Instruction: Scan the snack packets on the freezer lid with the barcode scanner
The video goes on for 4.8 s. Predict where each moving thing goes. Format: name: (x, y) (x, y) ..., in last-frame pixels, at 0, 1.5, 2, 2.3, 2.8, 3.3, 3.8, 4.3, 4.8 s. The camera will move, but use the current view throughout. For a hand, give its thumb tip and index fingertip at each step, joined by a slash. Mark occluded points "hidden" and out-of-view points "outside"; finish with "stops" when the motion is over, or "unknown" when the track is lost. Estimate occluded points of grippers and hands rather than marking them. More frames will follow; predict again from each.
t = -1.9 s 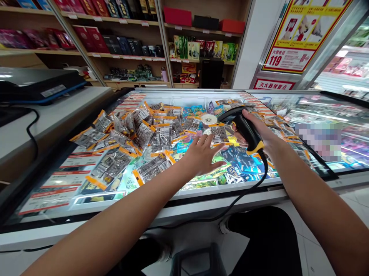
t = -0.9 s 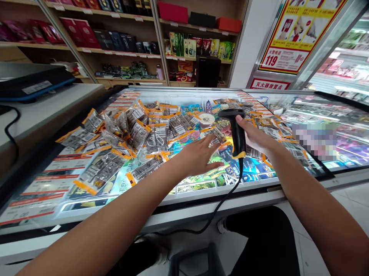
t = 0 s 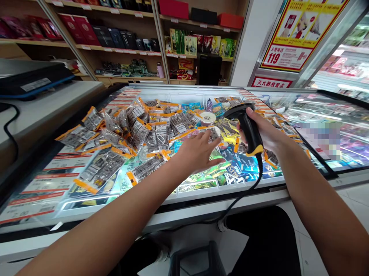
black and yellow barcode scanner: (248, 126) (247, 129) (247, 124) (246, 125) (245, 129) (245, 127) (242, 120) (242, 127) (245, 126)
orange-edged snack packet: (205, 133) (185, 137) (185, 137) (185, 137) (185, 137) (185, 137) hidden hidden hidden
orange-edged snack packet: hidden (217, 134) (196, 126) (195, 130) (195, 130) (195, 130) hidden hidden hidden
orange-edged snack packet: hidden hidden hidden hidden (221, 136) (220, 135) (195, 122) stops
left hand: (224, 161)/(219, 140) (231, 166)/(223, 144) (215, 148)/(205, 135) (231, 163)/(229, 142) (232, 169)/(224, 147) (231, 167)/(222, 146) (221, 147)/(210, 136) (229, 167)/(229, 144) (235, 169)/(227, 143)
right hand: (249, 106)/(234, 125) (247, 107)/(230, 127) (246, 112)/(247, 129) (244, 114)/(234, 129) (247, 107)/(228, 128) (248, 108)/(229, 127) (240, 111)/(240, 125) (244, 116)/(232, 132) (244, 109)/(229, 123)

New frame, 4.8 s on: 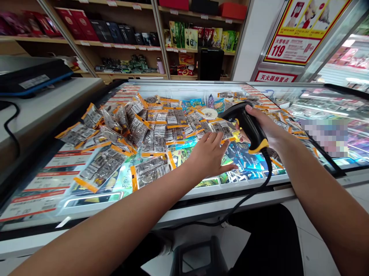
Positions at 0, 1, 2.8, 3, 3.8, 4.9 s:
orange-edged snack packet: (223, 129) (208, 123) (194, 118) (194, 118) (194, 118) hidden
orange-edged snack packet: hidden hidden (226, 120) (223, 124) (209, 121) (205, 120)
left hand: (238, 168)/(230, 140) (230, 159)/(218, 134) (222, 149)/(223, 132) (223, 154)/(225, 137) (224, 154)/(212, 131) (225, 153)/(230, 140)

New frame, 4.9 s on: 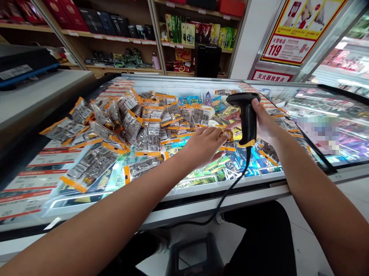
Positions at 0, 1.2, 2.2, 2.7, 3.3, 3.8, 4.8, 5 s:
black and yellow barcode scanner: (247, 115) (248, 124) (251, 113) (253, 118) (256, 109) (259, 106) hidden hidden
orange-edged snack packet: (225, 135) (222, 131) (209, 123) (203, 116) (203, 116) (203, 116) hidden hidden
orange-edged snack packet: hidden hidden hidden hidden (224, 141) (224, 148) (209, 120) (195, 117)
left hand: (223, 151)/(227, 138) (231, 171)/(224, 147) (225, 160)/(217, 136) (227, 154)/(223, 130) (225, 143)/(226, 136) (221, 142)/(224, 137) (230, 155)/(224, 131) (227, 150)/(214, 127)
right hand: (254, 96)/(229, 113) (248, 104)/(234, 122) (255, 99)/(241, 112) (249, 108)/(250, 121) (276, 87)/(248, 111) (274, 87)/(253, 107) unknown

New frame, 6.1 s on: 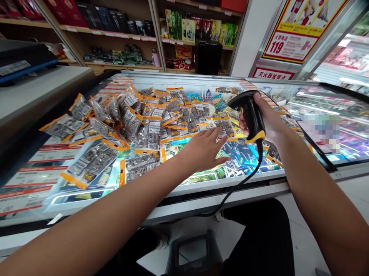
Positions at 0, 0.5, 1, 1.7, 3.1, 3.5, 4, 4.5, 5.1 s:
black and yellow barcode scanner: (251, 113) (253, 117) (263, 108) (252, 115) hidden (270, 101) (266, 116) (268, 116) (264, 118)
orange-edged snack packet: (223, 127) (223, 125) (200, 112) (203, 115) hidden hidden hidden hidden hidden
orange-edged snack packet: hidden hidden hidden (221, 120) (197, 107) (197, 107) hidden hidden hidden
bunch of orange-edged snack packets: hidden hidden hidden (162, 121) (162, 121) (162, 121) (150, 122) (168, 115) (106, 110)
left hand: (231, 159)/(228, 136) (230, 159)/(226, 135) (220, 140)/(206, 120) (232, 159)/(224, 133) (230, 166)/(233, 146) (212, 172)/(215, 145) (163, 156)/(170, 138) (223, 128)/(223, 114) (183, 120)/(188, 109)
right hand: (258, 89)/(236, 110) (254, 92)/(233, 111) (267, 93)/(249, 105) (256, 92)/(240, 115) unknown

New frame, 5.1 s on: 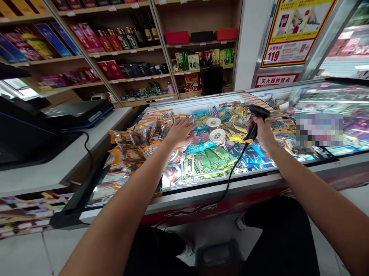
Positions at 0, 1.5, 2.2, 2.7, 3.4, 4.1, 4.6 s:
black and yellow barcode scanner: (254, 123) (239, 124) (243, 123) (246, 118) (240, 128) (258, 120) (240, 119)
bunch of orange-edged snack packets: (151, 133) (161, 134) stops
orange-edged snack packet: hidden (210, 131) (201, 128) (197, 125) stops
orange-edged snack packet: hidden hidden hidden hidden (224, 133) (207, 126) (207, 128)
left hand: (195, 133)/(198, 125) (222, 151)/(214, 134) (219, 148)/(211, 132) (226, 154)/(226, 139) (229, 158)/(228, 141) (222, 145)/(213, 129) (231, 158)/(233, 140)
right hand: (253, 118)/(250, 122) (233, 119)/(233, 127) (237, 118)/(238, 125) (241, 114)/(242, 120) (233, 121)/(234, 131) (252, 116)/(257, 121) (240, 111)/(234, 119)

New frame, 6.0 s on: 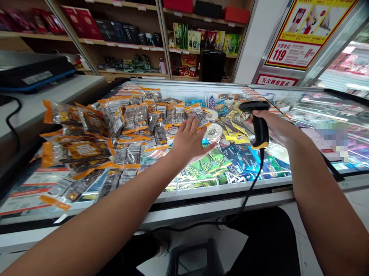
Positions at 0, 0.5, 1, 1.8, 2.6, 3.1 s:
black and yellow barcode scanner: (259, 123) (261, 123) (261, 117) (260, 119) (254, 137) (260, 122)
orange-edged snack packet: hidden hidden (221, 131) (209, 129) (206, 134) (200, 129)
left hand: (218, 145)/(208, 125) (221, 146)/(217, 127) (227, 158)/(229, 135) (205, 119)/(204, 119) (216, 163)/(218, 139) (218, 152)/(211, 135)
right hand: (254, 112)/(250, 121) (255, 114)/(253, 122) (257, 106)/(247, 115) (256, 106)/(247, 116) (241, 128)/(240, 141) (257, 107)/(251, 120)

